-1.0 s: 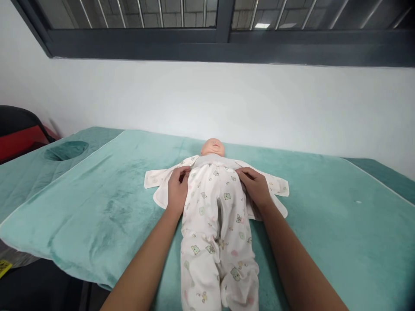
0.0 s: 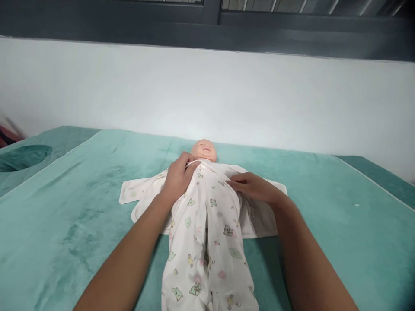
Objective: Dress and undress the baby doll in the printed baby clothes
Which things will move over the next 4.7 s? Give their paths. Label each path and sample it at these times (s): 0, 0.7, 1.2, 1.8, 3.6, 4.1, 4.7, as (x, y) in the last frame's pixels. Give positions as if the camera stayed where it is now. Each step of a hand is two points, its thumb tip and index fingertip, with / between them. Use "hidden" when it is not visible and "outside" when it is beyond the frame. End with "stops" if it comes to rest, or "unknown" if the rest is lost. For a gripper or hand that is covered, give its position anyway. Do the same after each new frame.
printed white baby pants: (207, 232) (206, 239) (207, 241) (216, 235) (207, 238) stops
left hand: (197, 162)/(192, 166) (178, 187)/(180, 193) (171, 204)/(180, 202) (176, 206)/(187, 203) (190, 184)/(193, 177) (189, 178)/(192, 180) (183, 181)/(189, 176)
right hand: (226, 185)/(242, 193) (232, 200)/(225, 201) (229, 197)/(221, 196) (228, 191)/(220, 187) unknown

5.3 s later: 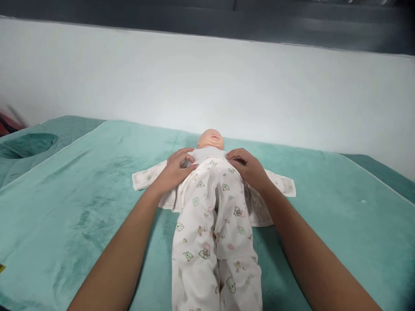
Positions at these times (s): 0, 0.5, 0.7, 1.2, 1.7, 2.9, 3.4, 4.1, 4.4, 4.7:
printed white baby pants: (215, 225) (214, 220) (215, 221) (212, 239) (212, 238) (212, 237) (211, 243) stops
left hand: (196, 164)/(195, 166) (189, 152)/(186, 157) (187, 156)/(191, 157) (172, 234)/(177, 233) outside outside outside outside outside outside
right hand: (230, 162)/(229, 161) (222, 152)/(226, 156) (222, 152)/(225, 155) (255, 271)/(256, 262) outside outside outside (210, 192)/(211, 184) (220, 202)/(216, 202) (218, 203)/(210, 199)

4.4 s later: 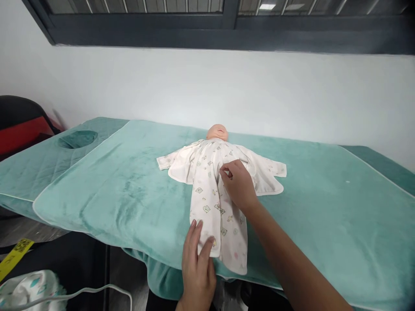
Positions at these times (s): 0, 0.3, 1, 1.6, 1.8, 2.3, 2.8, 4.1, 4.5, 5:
printed white baby pants: (217, 200) (217, 201) (218, 201) (214, 203) (213, 204) (218, 202) (216, 199) (216, 222) stops
printed white baby shirt: (258, 171) (258, 171) (258, 171) (258, 171) (258, 171) (258, 171) (258, 171) (259, 172) (262, 160) (226, 161)
left hand: (203, 254)/(214, 240) (204, 253)/(215, 241) (205, 255)/(214, 249) (204, 266)/(210, 262) (206, 273)/(216, 266) (191, 188)/(195, 182) (200, 181)/(206, 172) (175, 173)/(171, 170) (189, 148)/(186, 156) (213, 164)/(211, 170)
right hand: (223, 172)/(220, 173) (222, 173)/(216, 171) (221, 171)/(220, 174) (225, 198)/(220, 204) (221, 198)/(219, 204) (245, 187)/(235, 181) (225, 190)/(219, 188) (273, 177)/(275, 178) (260, 152)/(257, 154) (238, 178)/(244, 183)

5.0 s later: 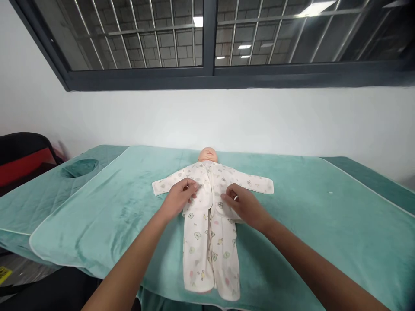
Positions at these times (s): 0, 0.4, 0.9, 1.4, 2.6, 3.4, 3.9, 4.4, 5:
left hand: (199, 186)/(199, 191) (203, 197)/(193, 213) (205, 163)/(205, 166) (203, 161)/(203, 161) (201, 167)/(203, 161) (199, 162)/(199, 165) (210, 159)/(209, 162) (209, 160)/(207, 163) (208, 161)/(209, 160)
right hand: (223, 197)/(229, 202) (217, 197)/(221, 202) (209, 163)/(212, 168) (209, 159)/(211, 165) (212, 162)/(211, 165) (213, 162)/(211, 165) (212, 161)/(210, 162) (209, 165)/(205, 167) (211, 165)/(211, 165)

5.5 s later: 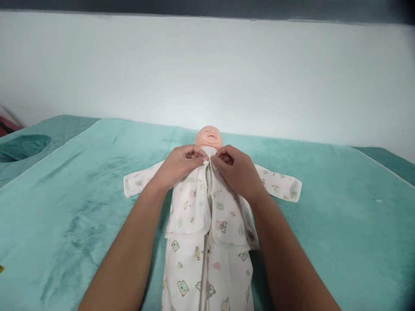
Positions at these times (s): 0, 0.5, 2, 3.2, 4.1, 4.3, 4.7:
left hand: (208, 158)/(208, 159) (211, 168)/(204, 170) (207, 170)/(209, 166) (206, 170)/(206, 165) (212, 170)/(210, 173) stops
right hand: (214, 160)/(217, 164) (211, 167)/(217, 175) (211, 173)/(215, 168) (213, 169)/(214, 166) stops

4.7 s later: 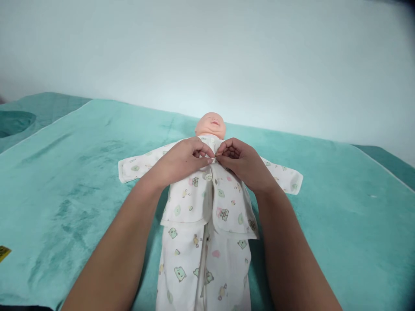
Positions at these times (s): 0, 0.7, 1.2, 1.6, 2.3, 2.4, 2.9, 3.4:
printed white baby shirt: (209, 186) (211, 186) (201, 190) (210, 189) stops
left hand: (213, 160)/(214, 161) (212, 169)/(210, 172) (211, 184)/(208, 185) (212, 177)/(211, 181) (217, 175)/(215, 173) (217, 175)/(214, 173) (216, 180)/(212, 177) (212, 179)/(213, 170)
right hand: (218, 157)/(219, 155) (214, 166)/(229, 178) (215, 197)/(221, 201) (220, 183)/(231, 193) (217, 171)/(217, 190) (218, 171)/(217, 188) (209, 184)/(216, 180) (215, 184)/(219, 177)

